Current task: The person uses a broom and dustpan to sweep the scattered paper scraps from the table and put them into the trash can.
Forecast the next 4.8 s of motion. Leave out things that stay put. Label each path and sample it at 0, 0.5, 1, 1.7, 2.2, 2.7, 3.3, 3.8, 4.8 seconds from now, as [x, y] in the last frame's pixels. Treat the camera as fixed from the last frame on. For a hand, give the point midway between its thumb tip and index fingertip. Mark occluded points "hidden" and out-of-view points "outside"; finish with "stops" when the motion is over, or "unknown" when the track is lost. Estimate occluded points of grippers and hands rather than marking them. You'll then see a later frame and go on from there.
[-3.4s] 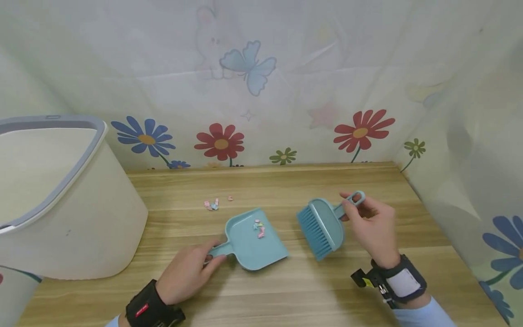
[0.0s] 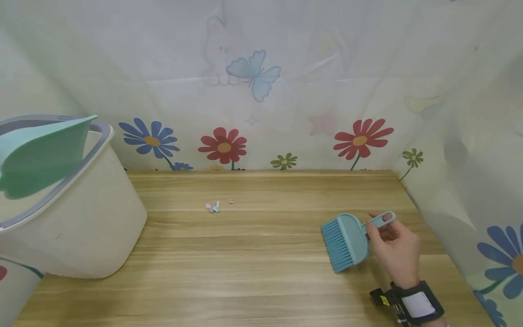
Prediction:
light blue dustpan: hidden hidden hidden [188, 262] [188, 265] [191, 261] [218, 245] [236, 238] [245, 237]
small light blue hand broom: [348, 240] [347, 240] [342, 237] [255, 204] [219, 202] [256, 199] [299, 204] [297, 185] [286, 226]
pile of pastel paper scraps: [213, 208] [213, 208] [213, 208] [213, 208] [213, 208] [213, 208] [213, 208] [213, 208] [281, 232]
right hand: [370, 217] [368, 214] [358, 209] [282, 182] [246, 183] [283, 186] [328, 188] [311, 184] [297, 231]

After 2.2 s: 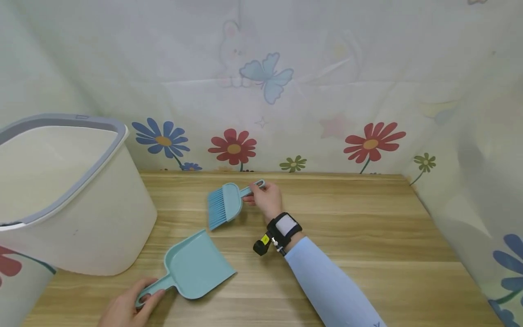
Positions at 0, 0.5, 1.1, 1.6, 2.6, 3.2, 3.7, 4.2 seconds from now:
light blue dustpan: [197, 265] [200, 261] [227, 246] [245, 239] [255, 239] [257, 240] [260, 242] [262, 244]
small light blue hand broom: [228, 203] [265, 201] [309, 207] [307, 187] [297, 228] [318, 212] [303, 211] [282, 216]
pile of pastel paper scraps: [223, 209] [223, 209] [223, 209] [223, 209] [291, 234] [293, 232] [292, 232] hidden
left hand: [170, 280] [176, 277] [205, 260] [223, 250] [232, 242] [235, 243] [239, 249] [240, 254]
right hand: [255, 184] [292, 188] [339, 191] [322, 187] [308, 234] [325, 206] [304, 206] [282, 211]

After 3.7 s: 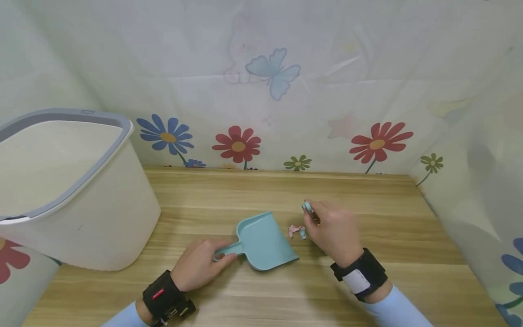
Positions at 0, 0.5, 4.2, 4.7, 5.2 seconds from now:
light blue dustpan: [264, 242] [267, 243] [157, 159] [256, 221] [278, 240]
small light blue hand broom: [309, 211] [287, 215] [351, 248] stops
left hand: [243, 248] [243, 253] [123, 210] [229, 234] [256, 247]
right hand: [310, 206] [287, 210] [381, 226] [378, 227] [375, 228]

